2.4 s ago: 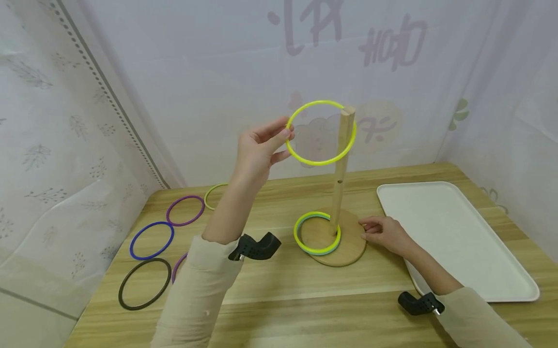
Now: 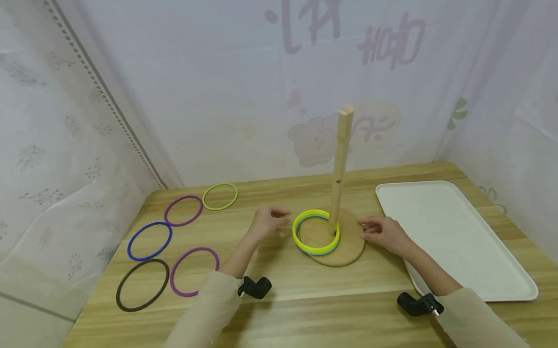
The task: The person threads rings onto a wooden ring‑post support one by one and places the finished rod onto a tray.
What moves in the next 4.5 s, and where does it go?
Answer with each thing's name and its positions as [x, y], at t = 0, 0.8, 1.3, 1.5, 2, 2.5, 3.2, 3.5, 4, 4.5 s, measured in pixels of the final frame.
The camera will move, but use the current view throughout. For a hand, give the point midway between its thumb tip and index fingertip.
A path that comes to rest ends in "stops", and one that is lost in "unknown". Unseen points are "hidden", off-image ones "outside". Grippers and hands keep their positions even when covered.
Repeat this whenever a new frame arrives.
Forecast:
purple ring: [194, 272] [194, 272] [193, 272] [191, 273] [194, 267] [225, 224] [295, 126] [331, 117] [318, 176] [316, 209]
left hand: [283, 218] [185, 254] [181, 255] [181, 254] [185, 244] [204, 210] [251, 122] [286, 116] [288, 166] [292, 199]

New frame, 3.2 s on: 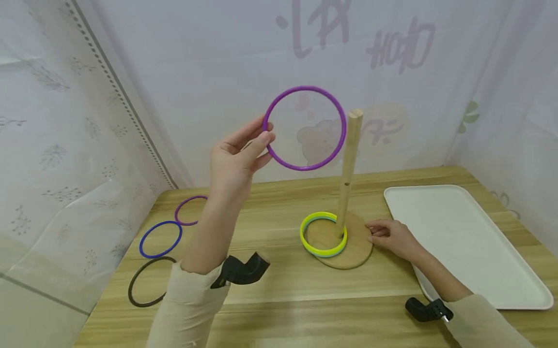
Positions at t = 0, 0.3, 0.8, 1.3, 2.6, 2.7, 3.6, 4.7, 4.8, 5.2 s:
purple ring: [305, 129] [341, 120] [327, 178] [324, 211] [323, 230] stops
black ring: [153, 281] [153, 281] [153, 281] [153, 281] [153, 281] [153, 281] [153, 281] [154, 282] [156, 281] [167, 268]
left hand: [262, 124] [296, 119] [297, 167] [300, 200] [299, 221] [294, 222] [142, 263] [127, 275] [128, 272] [140, 256]

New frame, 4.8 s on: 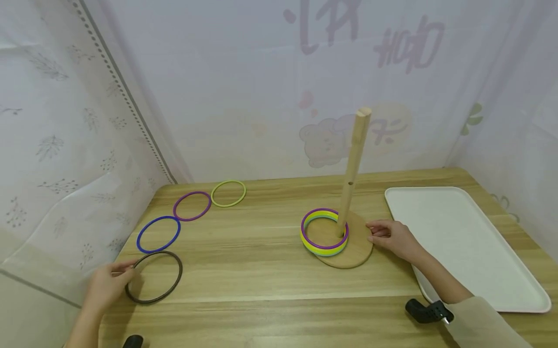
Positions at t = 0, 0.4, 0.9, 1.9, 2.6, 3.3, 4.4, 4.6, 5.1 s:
black ring: [154, 277] [166, 264] [207, 213] [313, 103] [331, 169] [326, 212] [323, 229] stops
left hand: [125, 268] [138, 251] [182, 202] [271, 94] [305, 149] [303, 202] [301, 218] [300, 218] [257, 215]

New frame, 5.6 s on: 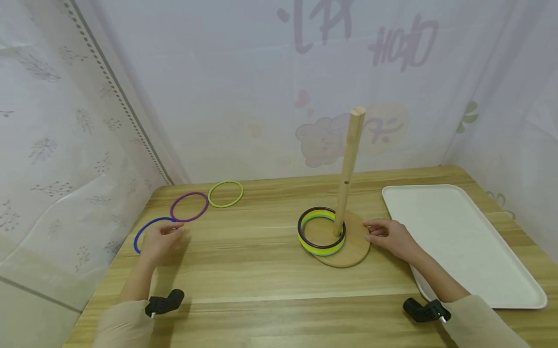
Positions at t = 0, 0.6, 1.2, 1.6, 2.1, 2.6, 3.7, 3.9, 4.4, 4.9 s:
blue ring: [156, 236] [156, 236] [155, 236] [157, 239] [167, 245] [177, 242] [263, 153] [295, 131] [340, 122] [328, 181]
left hand: [175, 228] [127, 245] [127, 249] [128, 250] [137, 249] [148, 236] [227, 143] [253, 122] [300, 112] [300, 164]

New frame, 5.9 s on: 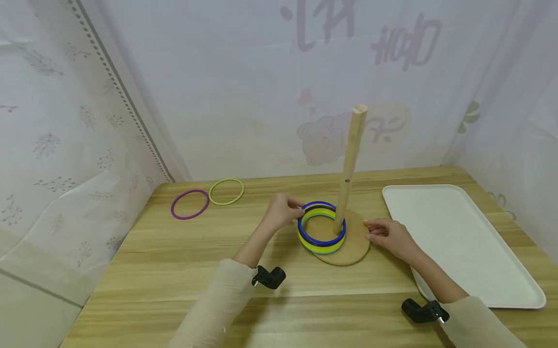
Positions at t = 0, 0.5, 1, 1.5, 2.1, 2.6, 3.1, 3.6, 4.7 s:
pale yellow-green ring: [226, 191] [226, 191] [226, 191] [226, 191] [226, 191] [226, 191] [239, 200] [243, 209] [259, 152]
left hand: [300, 211] [298, 215] [253, 210] [212, 200] [210, 202] [211, 201] [214, 205] [218, 206] [232, 146]

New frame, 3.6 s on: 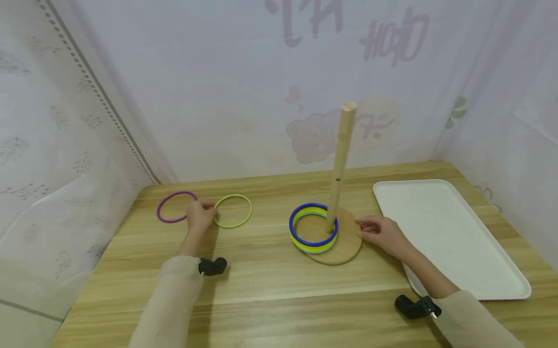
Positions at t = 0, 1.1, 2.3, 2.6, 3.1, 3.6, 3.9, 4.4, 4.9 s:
pale yellow-green ring: [232, 211] [247, 153] [326, 147] [316, 178] [314, 213] [314, 219] stops
left hand: [206, 208] [218, 147] [293, 135] [290, 166] [292, 198] [291, 207] [291, 211] [249, 204] [172, 213]

